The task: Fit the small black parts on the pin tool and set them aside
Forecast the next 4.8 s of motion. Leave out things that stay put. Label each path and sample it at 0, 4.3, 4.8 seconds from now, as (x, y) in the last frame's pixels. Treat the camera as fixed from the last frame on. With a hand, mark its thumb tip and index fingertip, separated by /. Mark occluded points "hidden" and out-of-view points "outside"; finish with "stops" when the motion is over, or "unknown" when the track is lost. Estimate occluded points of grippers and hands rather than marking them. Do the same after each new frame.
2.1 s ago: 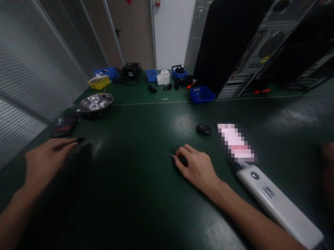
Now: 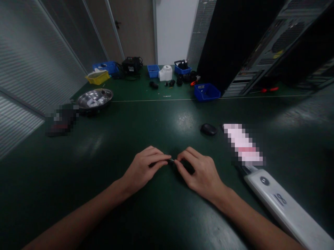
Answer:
small black part: hidden (96, 139) (167, 159)
left hand: (165, 163)/(172, 157) (86, 149)/(90, 140) (162, 163)/(168, 160)

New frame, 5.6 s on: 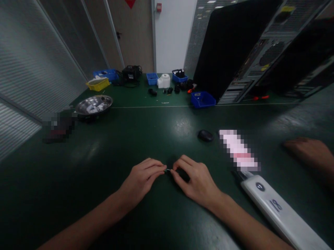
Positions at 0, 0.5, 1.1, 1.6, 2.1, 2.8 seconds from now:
small black part: (166, 170) (167, 172) (169, 171) (167, 170) (167, 172) (157, 167)

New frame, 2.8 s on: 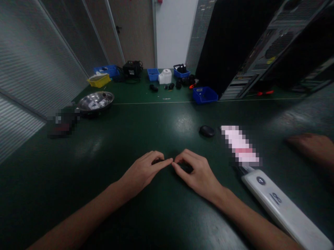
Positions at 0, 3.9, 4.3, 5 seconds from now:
small black part: hidden (130, 144) (166, 161) (166, 163)
left hand: (159, 168)/(173, 160) (126, 145)/(129, 143) (164, 157)/(169, 159) (161, 165)/(168, 161)
right hand: (176, 164)/(176, 167) (178, 161)/(179, 162) (179, 159)/(179, 161) (177, 164)/(176, 165)

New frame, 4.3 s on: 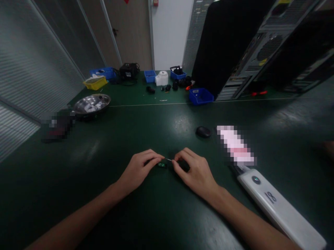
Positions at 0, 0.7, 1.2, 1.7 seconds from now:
small black part: (162, 163) (163, 165) (165, 168) (155, 161)
left hand: (160, 160)/(165, 161) (157, 167)/(165, 163) (159, 171)/(168, 165) (153, 167)/(169, 158)
right hand: (175, 161)/(175, 162) (173, 166)/(173, 167) (171, 168)/(171, 169) (173, 162)/(175, 164)

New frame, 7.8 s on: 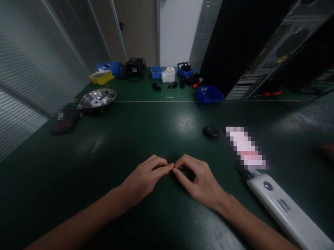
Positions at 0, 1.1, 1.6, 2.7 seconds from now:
black-handled pin tool: (187, 174) (186, 178) (188, 172) (188, 165)
small black part: (171, 171) (166, 170) (169, 166) (160, 158)
left hand: (162, 173)/(176, 167) (162, 170)/(172, 169) (162, 171)/(174, 158) (158, 160)/(165, 156)
right hand: (176, 170)/(176, 171) (177, 176)/(174, 176) (178, 169)/(176, 169) (182, 162)/(182, 164)

